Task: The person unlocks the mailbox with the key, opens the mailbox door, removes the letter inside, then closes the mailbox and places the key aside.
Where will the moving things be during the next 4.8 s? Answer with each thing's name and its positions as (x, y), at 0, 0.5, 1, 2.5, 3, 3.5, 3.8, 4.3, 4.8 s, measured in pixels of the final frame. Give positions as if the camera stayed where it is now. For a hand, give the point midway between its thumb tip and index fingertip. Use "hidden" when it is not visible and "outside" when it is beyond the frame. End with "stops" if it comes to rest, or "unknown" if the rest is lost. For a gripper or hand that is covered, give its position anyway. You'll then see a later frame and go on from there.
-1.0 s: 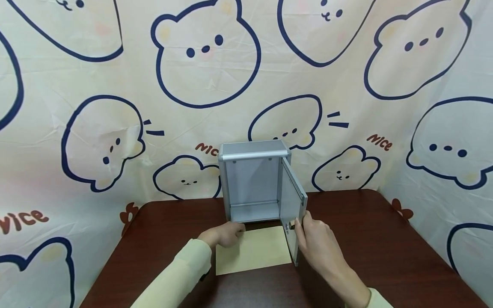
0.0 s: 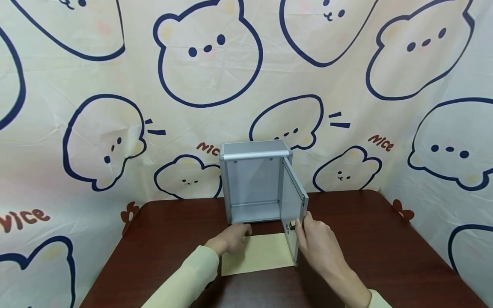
left hand: (241, 240) (241, 240) (241, 241) (226, 146) (221, 142) (224, 145) stops

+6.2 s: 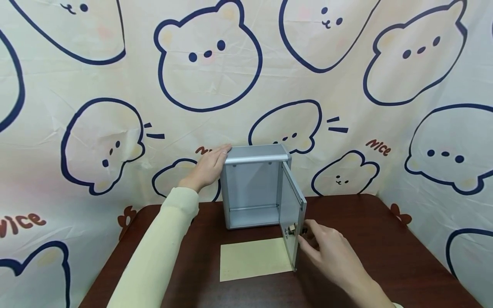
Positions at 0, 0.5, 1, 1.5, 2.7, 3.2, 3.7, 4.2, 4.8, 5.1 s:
silver mailbox door with printed front: (293, 214) (293, 214) (293, 214) (293, 214) (289, 213) (287, 214) (284, 214) (281, 213) (277, 213) (275, 212)
small black-headed key: (304, 231) (305, 230) (305, 228) (305, 229) (298, 230) (295, 231) (289, 232) (285, 232) (278, 231) (276, 231)
right hand: (294, 233) (301, 227) (294, 229) (294, 231) (289, 232) (287, 233) (281, 233) (278, 233) (271, 232) (268, 232)

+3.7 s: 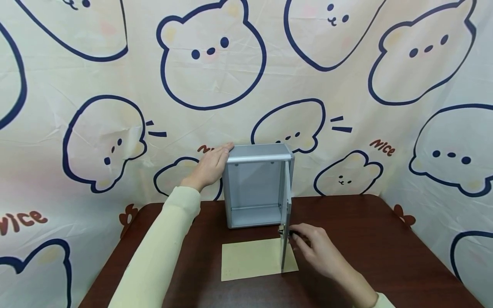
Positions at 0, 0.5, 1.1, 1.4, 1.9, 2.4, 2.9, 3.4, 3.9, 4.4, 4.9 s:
silver mailbox door with printed front: (287, 214) (284, 214) (279, 213) (278, 212) (276, 212) (273, 211) (272, 210) (271, 210) (270, 209) stops
small black-headed key: (291, 233) (287, 232) (281, 231) (279, 231) (274, 230) (272, 229) (268, 227) (267, 227) (264, 226) (262, 224) (259, 223)
right hand: (284, 233) (281, 233) (274, 232) (271, 232) (268, 231) (265, 230) (262, 229) (261, 228) (258, 228) (255, 227) (253, 227)

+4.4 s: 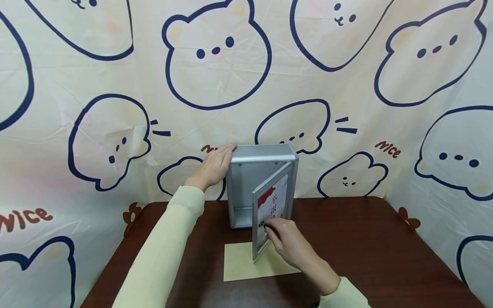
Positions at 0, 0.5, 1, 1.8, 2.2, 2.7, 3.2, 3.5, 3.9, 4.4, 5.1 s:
silver mailbox door with printed front: (272, 209) (270, 208) (269, 207) (266, 204) (264, 203) (264, 201) (262, 199) (262, 198) stops
small black-headed key: (265, 225) (263, 223) (260, 222) (255, 218) (252, 215) (250, 213) (247, 209) (246, 207) (244, 202) stops
right hand: (259, 227) (257, 227) (253, 226) (249, 224) (246, 223) (245, 221) (242, 217) (241, 215) (238, 210) stops

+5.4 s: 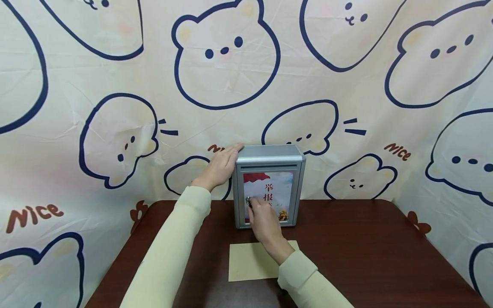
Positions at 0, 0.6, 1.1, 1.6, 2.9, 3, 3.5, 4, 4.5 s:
small black-headed key: (250, 202) (251, 201) (252, 201) (253, 200) (254, 206) (255, 207) (270, 215) (297, 234) (309, 244)
right hand: (243, 206) (244, 205) (244, 205) (244, 204) (246, 208) (247, 208) (267, 218) (293, 239) (305, 249)

